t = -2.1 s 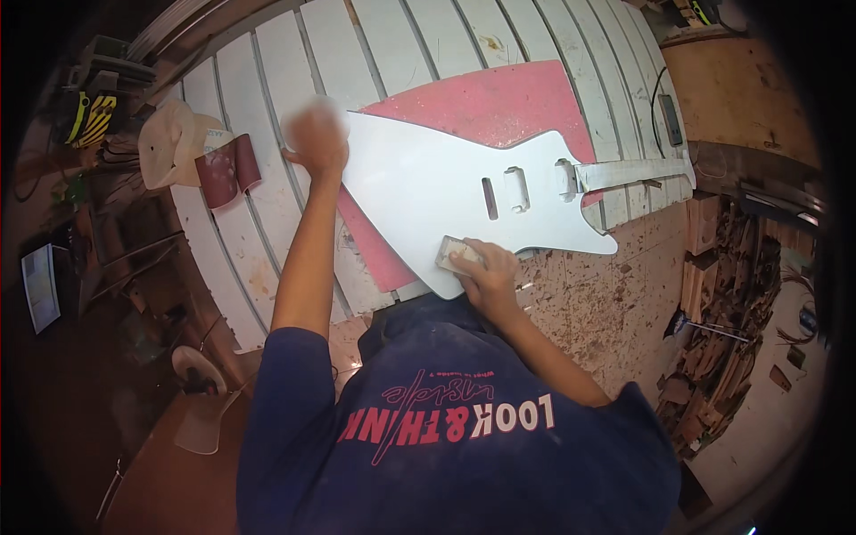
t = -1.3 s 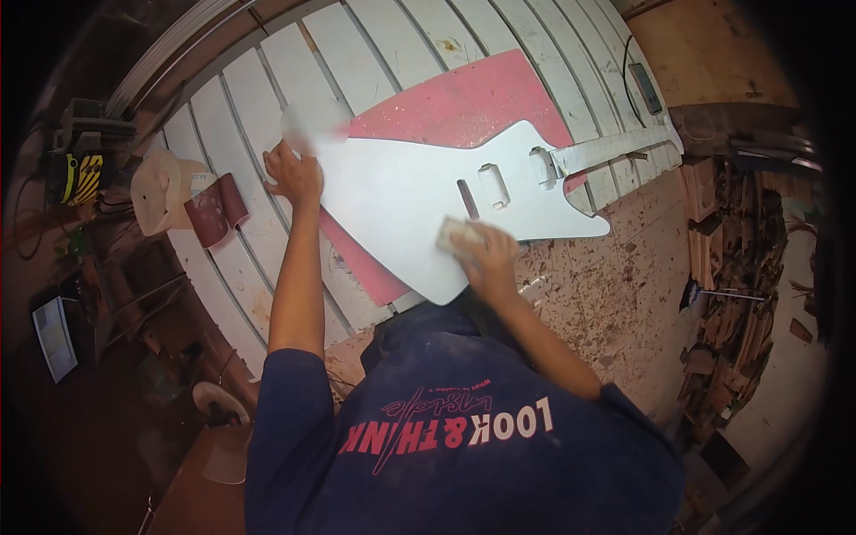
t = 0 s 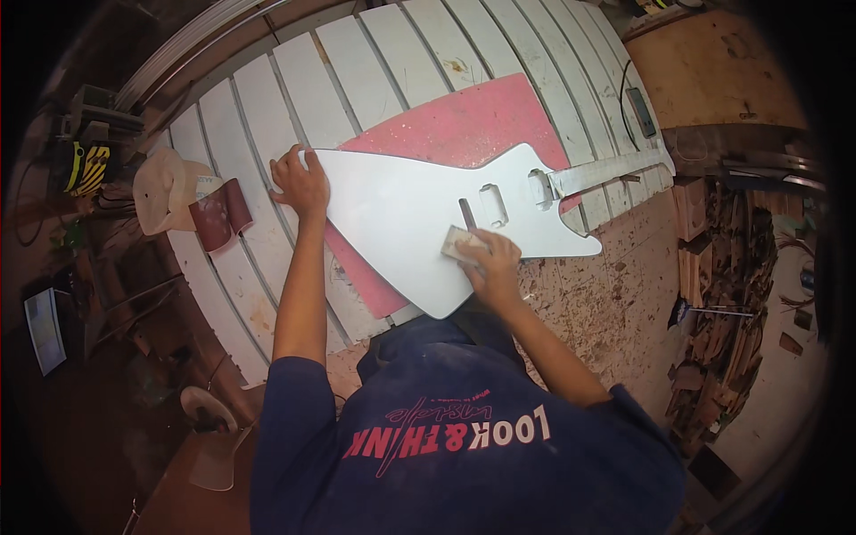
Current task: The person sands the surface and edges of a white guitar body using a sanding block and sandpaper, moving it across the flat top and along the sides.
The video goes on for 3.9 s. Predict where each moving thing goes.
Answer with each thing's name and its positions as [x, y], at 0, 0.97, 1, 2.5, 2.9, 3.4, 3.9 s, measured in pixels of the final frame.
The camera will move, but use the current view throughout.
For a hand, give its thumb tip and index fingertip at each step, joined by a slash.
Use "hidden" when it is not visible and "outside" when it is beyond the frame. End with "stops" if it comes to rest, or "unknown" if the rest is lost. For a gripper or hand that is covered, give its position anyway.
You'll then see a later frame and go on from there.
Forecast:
sanding block with sandpaper: [461, 245] [395, 177] [394, 166] [338, 190] [313, 159] [402, 186] [508, 149]
left hand: [312, 151]/[301, 146] [299, 161]/[298, 142] [302, 162]/[301, 143] [264, 160]/[300, 146] [270, 160]/[292, 147] [329, 173]/[302, 148] [322, 168]/[298, 145]
right hand: [462, 256]/[456, 235] [403, 218]/[391, 197] [400, 204]/[389, 181] [348, 209]/[331, 194] [327, 176]/[313, 159] [416, 200]/[406, 179] [496, 166]/[501, 144]

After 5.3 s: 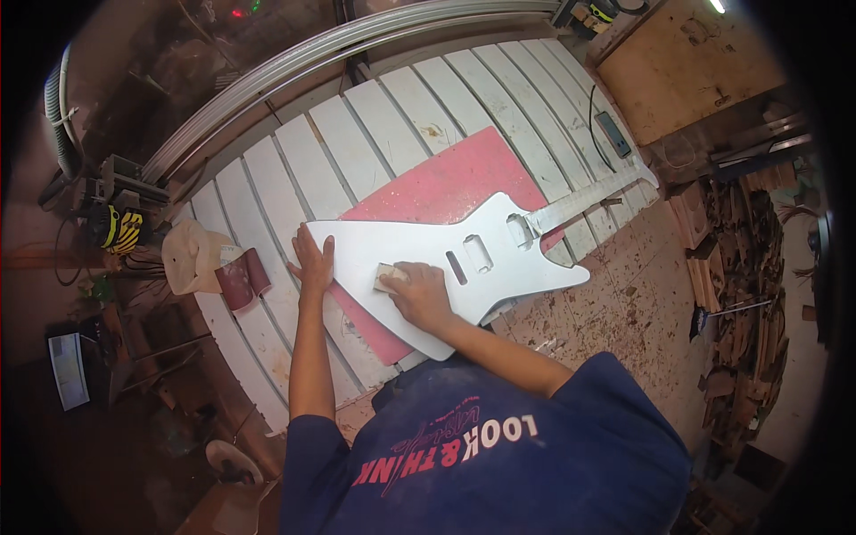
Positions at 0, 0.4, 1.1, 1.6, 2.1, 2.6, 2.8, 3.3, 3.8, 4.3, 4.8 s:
sanding block with sandpaper: [391, 278] [384, 290] [403, 294] [405, 306] [518, 283] [559, 275] [465, 298] [513, 248] [493, 224] [501, 275] [502, 268]
right hand: [394, 287]/[383, 271] [387, 295]/[375, 280] [406, 299]/[396, 284] [407, 313]/[399, 298] [510, 298]/[512, 285] [540, 284]/[549, 268] [472, 309]/[472, 291] [503, 267]/[512, 249] [493, 251]/[494, 233] [505, 276]/[498, 264] [507, 273]/[499, 259]

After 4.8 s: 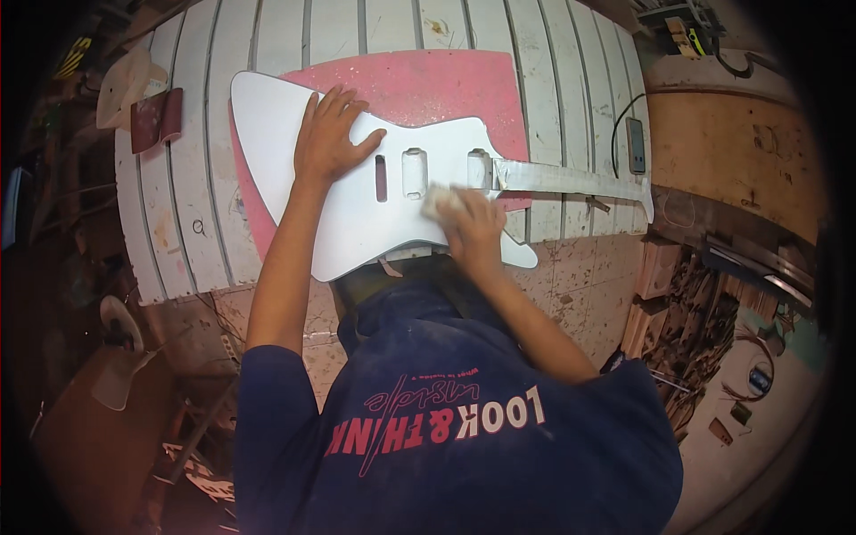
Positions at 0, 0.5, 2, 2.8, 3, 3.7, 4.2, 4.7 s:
sanding block with sandpaper: [440, 203] [428, 141] [526, 143] [526, 190] [506, 186] [381, 195] [381, 203] [382, 121]
left hand: [378, 130]/[362, 100] [365, 119]/[346, 89] [380, 122]/[337, 93] [279, 174]/[235, 170] [423, 229]/[393, 185] [317, 207]/[282, 188] stops
right hand: [444, 212]/[441, 192] [436, 176]/[429, 154] [514, 150]/[531, 129] [522, 199]/[534, 178] [500, 197]/[514, 173] [395, 201]/[376, 185] [398, 206]/[374, 192] [392, 158]/[372, 136]

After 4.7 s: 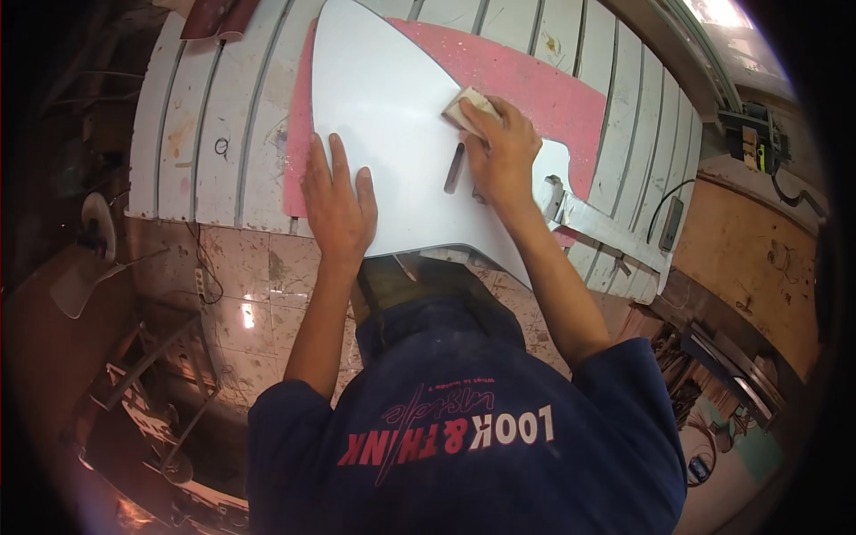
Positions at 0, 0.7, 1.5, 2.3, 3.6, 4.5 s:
sanding block with sandpaper: [468, 111] [462, 115] [467, 109] [447, 128] [394, 178] [343, 87]
left hand: [362, 173]/[333, 138] [363, 172]/[333, 138] [364, 172]/[335, 137] [359, 172]/[331, 137] [328, 169]/[315, 152] [325, 181]/[325, 154]
right hand: [462, 152]/[454, 122] [460, 159]/[450, 130] [461, 147]/[458, 117] [448, 166]/[438, 139] [405, 191]/[380, 168] [363, 131]/[334, 106]

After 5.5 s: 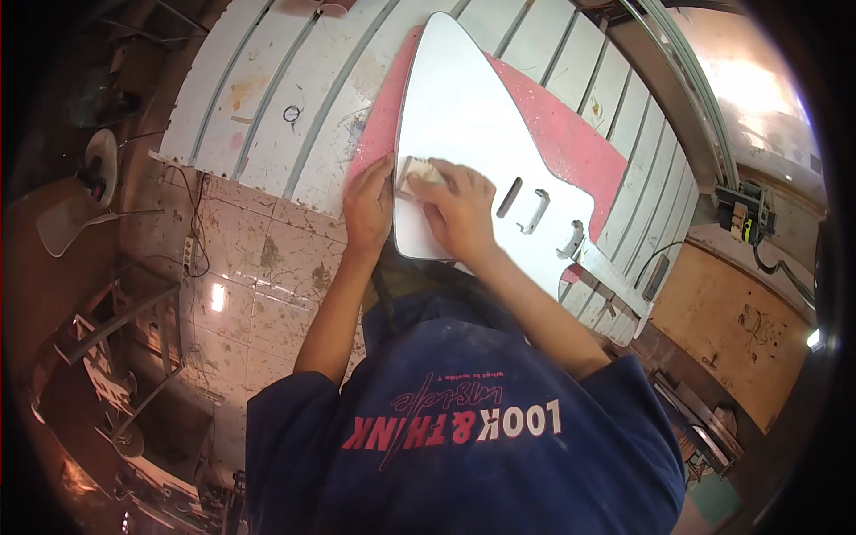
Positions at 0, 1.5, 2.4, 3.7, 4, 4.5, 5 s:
sanding block with sandpaper: [420, 179] [415, 97] [454, 108] [503, 117] [478, 66] [489, 92] [483, 83]
left hand: [381, 180]/[388, 158] [413, 201]/[391, 174] [411, 204]/[389, 178] [430, 198]/[396, 151] [432, 198]/[398, 151] [432, 199]/[398, 152] [440, 202]/[406, 156]
right hand: [428, 192]/[409, 168] [429, 109]/[415, 81] [454, 115]/[446, 87] [495, 124]/[495, 95] [485, 94]/[483, 65] [480, 97]/[477, 68] [476, 95]/[475, 67]

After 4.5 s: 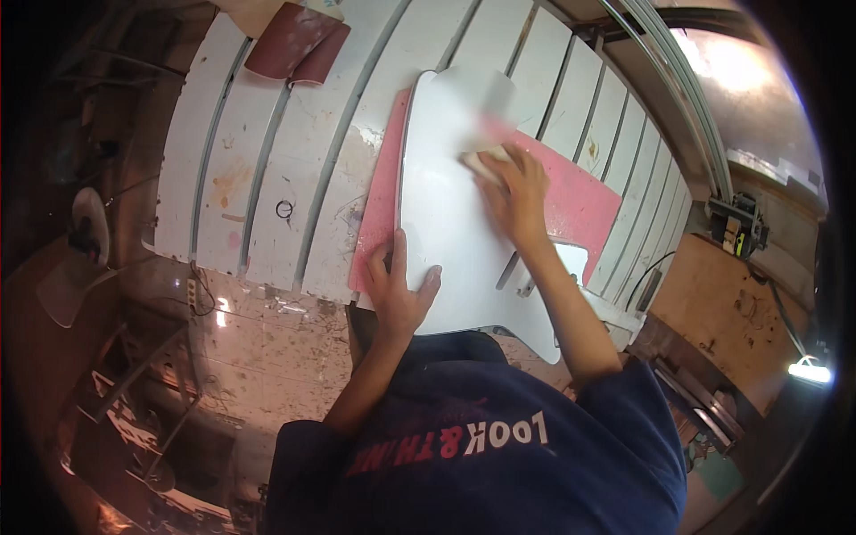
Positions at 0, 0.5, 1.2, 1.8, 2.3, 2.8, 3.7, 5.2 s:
sanding block with sandpaper: [487, 160] [481, 150] [475, 153] [473, 124] [475, 110] [486, 119] [601, 315] [512, 225]
left hand: [434, 272]/[398, 232] [442, 275]/[406, 235] [444, 279]/[409, 234] [444, 276]/[406, 231] [439, 271]/[395, 224] [430, 266]/[386, 220] [518, 247]/[521, 199] [423, 179]/[395, 143]
right hand: [477, 164]/[474, 135] [473, 162]/[472, 134] [471, 173]/[476, 142] [473, 146]/[473, 115] [479, 148]/[478, 120] [483, 155]/[481, 130] [593, 321]/[605, 308] [497, 257]/[498, 239]

